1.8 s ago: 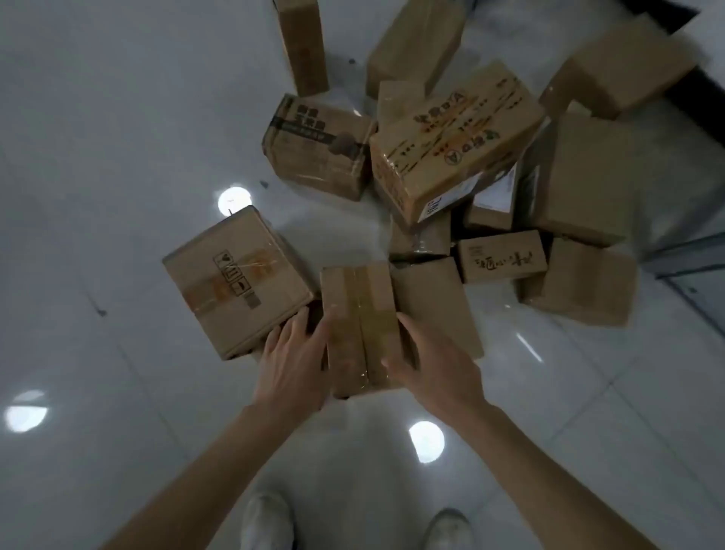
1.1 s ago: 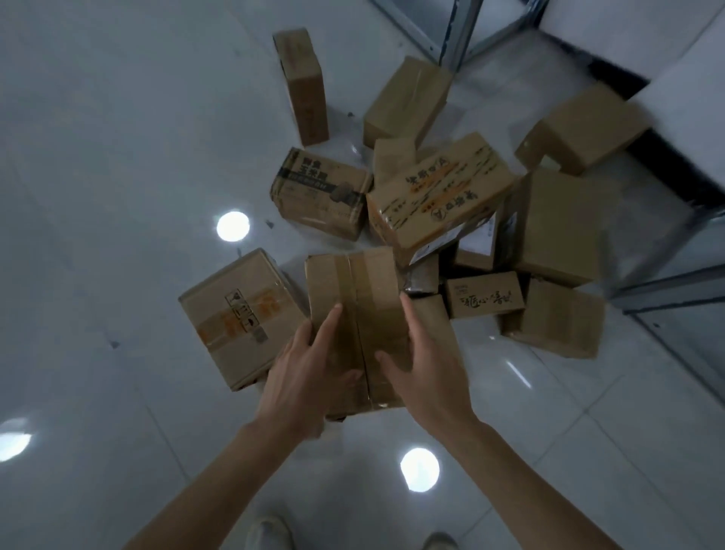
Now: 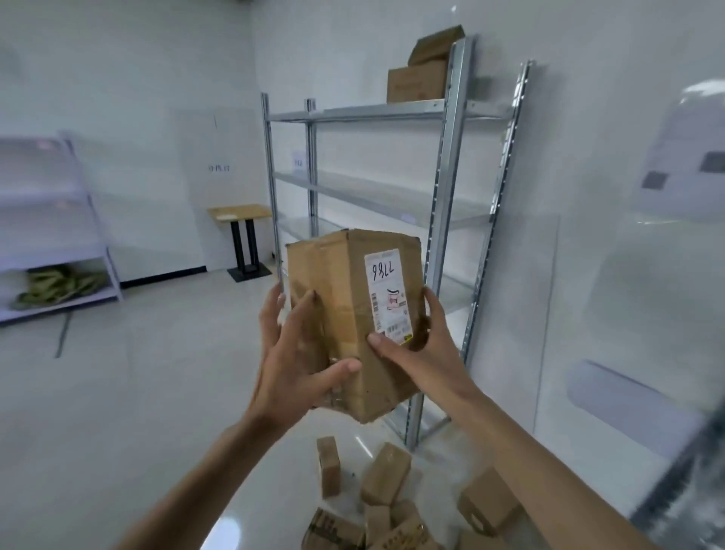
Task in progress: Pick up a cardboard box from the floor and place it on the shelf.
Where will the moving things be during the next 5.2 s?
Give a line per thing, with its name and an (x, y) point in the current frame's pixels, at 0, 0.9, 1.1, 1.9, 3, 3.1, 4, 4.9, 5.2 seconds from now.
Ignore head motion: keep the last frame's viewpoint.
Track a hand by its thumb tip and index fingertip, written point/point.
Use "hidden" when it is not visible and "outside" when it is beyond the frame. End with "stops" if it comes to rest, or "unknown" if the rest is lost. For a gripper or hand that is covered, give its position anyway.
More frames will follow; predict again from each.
taped cardboard box with 7786 label: (357, 321) (368, 219) (371, 184) outside hidden hidden hidden hidden hidden
left hand: (358, 365)/(316, 290) (346, 243)/(239, 112) (332, 221)/(231, 107) outside unknown
right hand: (369, 336)/(410, 287) (486, 243)/(480, 146) (501, 203)/(545, 108) unknown

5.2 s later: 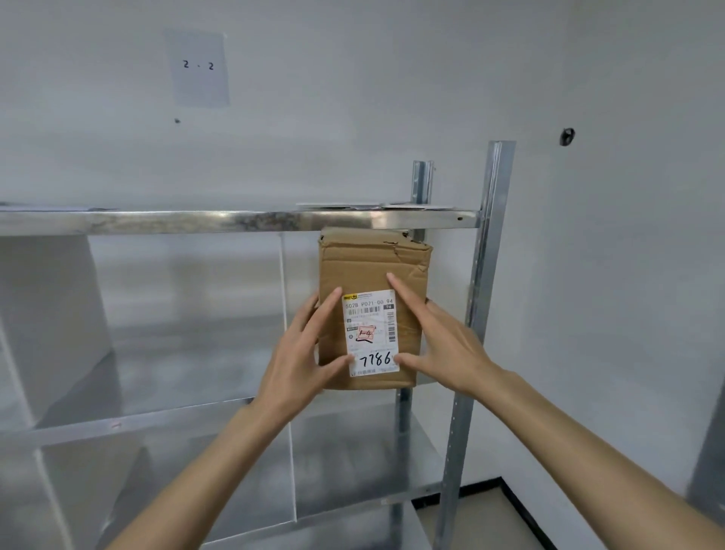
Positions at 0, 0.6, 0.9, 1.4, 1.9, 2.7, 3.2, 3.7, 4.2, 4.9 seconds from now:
taped cardboard box with 7786 label: (373, 310) (342, 320) (339, 321) (343, 323) (340, 325) (337, 319) (339, 318) (339, 318) hidden hidden
left hand: (351, 357)/(335, 286) (326, 366)/(316, 312) (324, 366)/(317, 316) (328, 368)/(320, 320) (329, 375)/(316, 327) (329, 366)/(316, 321) (335, 368)/(318, 323) (243, 395)/(214, 357) unknown
right hand: (392, 357)/(395, 273) (357, 357)/(353, 299) (352, 358)/(348, 305) (355, 360)/(353, 312) (358, 374)/(357, 330) (356, 367)/(353, 325) (368, 369)/(369, 326) (284, 384)/(288, 332) outside unknown

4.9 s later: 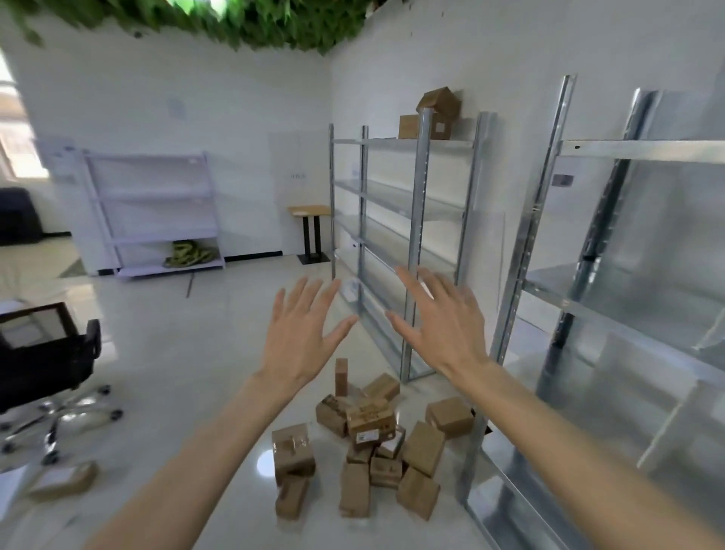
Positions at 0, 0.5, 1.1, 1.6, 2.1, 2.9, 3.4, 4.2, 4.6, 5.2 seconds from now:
cardboard box with 2-3 sticker: (355, 490) (355, 490) (355, 490) (355, 490) (353, 488) (353, 426) (362, 326) (381, 237) (402, 208) (563, 199)
left hand: (351, 316)/(333, 286) (346, 271)/(337, 252) (346, 312)/(342, 301) (348, 428)/(345, 413) (349, 489)/(348, 470) (350, 431)/(344, 407) (355, 329)/(351, 328) (363, 257)/(359, 243) (390, 243)/(378, 200) (540, 244)/(526, 172)
right hand: (392, 308)/(404, 264) (369, 268)/(378, 248) (365, 306)/(372, 294) (361, 428)/(369, 419) (358, 482)/(366, 470) (355, 421)/(367, 406) (369, 328)/(377, 332) (385, 261)/(391, 249) (407, 247)/(409, 203) (563, 260)/(587, 184)

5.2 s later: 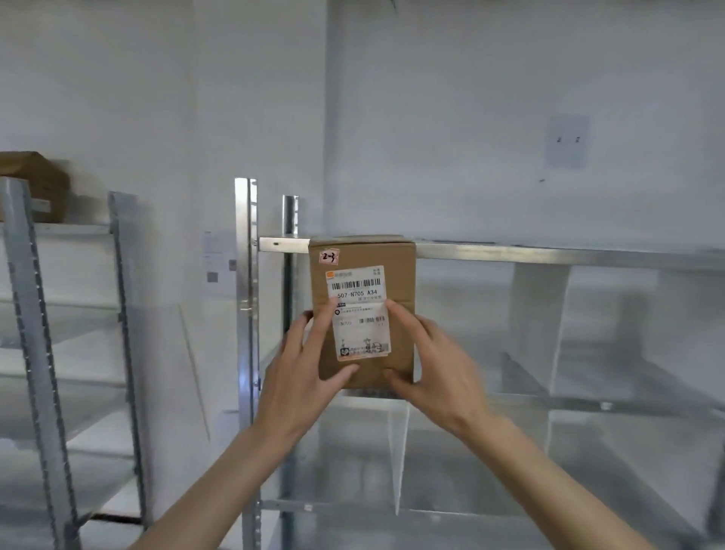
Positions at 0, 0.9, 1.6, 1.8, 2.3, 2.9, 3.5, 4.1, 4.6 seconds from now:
cardboard box with 2-3 sticker: (364, 314) (673, 378) (636, 477) (620, 483) (585, 480) (580, 480) (571, 469) (577, 470) (577, 470)
left hand: (359, 366)/(330, 294) (656, 432)/(649, 362) (625, 531)/(615, 470) (611, 530)/(605, 480) (581, 524)/(577, 483) (578, 526)/(574, 489) (563, 510)/(569, 477) (579, 521)/(571, 482) (553, 509)/(532, 479)
right hand: (386, 375)/(393, 301) (698, 441)/(715, 369) (655, 532)/(657, 477) (640, 533)/(640, 484) (599, 520)/(602, 482) (598, 528)/(597, 490) (590, 517)/(587, 477) (605, 520)/(606, 486) (586, 513)/(580, 480)

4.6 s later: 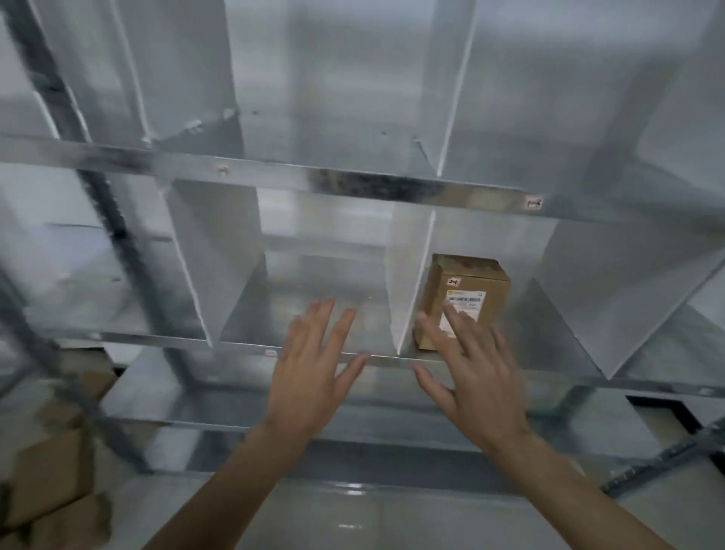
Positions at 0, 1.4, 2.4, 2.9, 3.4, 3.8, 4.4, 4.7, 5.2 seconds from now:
left hand: (366, 352)/(350, 309) outside outside outside outside unknown
right hand: (418, 358)/(428, 311) outside outside outside outside outside unknown

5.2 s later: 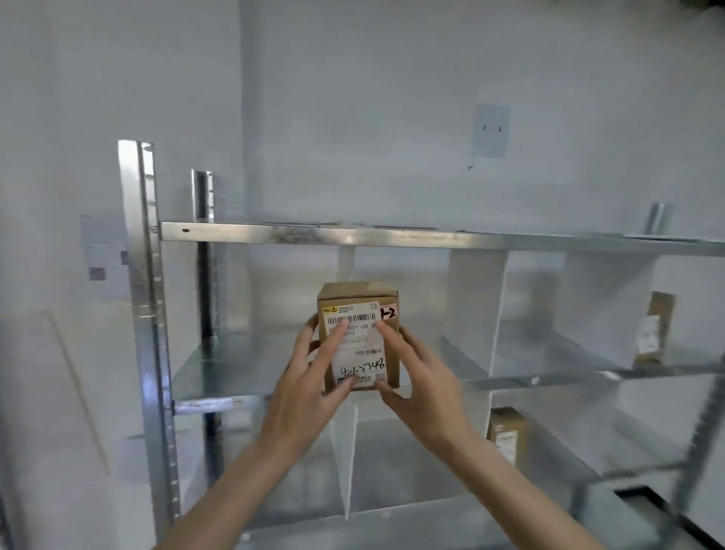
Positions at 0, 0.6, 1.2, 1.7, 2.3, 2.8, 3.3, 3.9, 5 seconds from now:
small cardboard box with 1-2 sticker: (359, 337) (430, 328) (395, 348) (392, 346) (387, 337) (387, 335) (387, 335) hidden hidden
left hand: (355, 377)/(341, 316) (419, 360)/(412, 313) (387, 380)/(382, 341) (385, 378)/(380, 343) (377, 365)/(378, 333) (380, 368)/(377, 334) (338, 366)/(327, 336) outside unknown
right hand: (374, 388)/(381, 321) (430, 370)/(440, 317) (401, 382)/(403, 343) (400, 381)/(402, 344) (395, 370)/(393, 336) (398, 374)/(399, 339) (359, 366)/(361, 333) outside outside

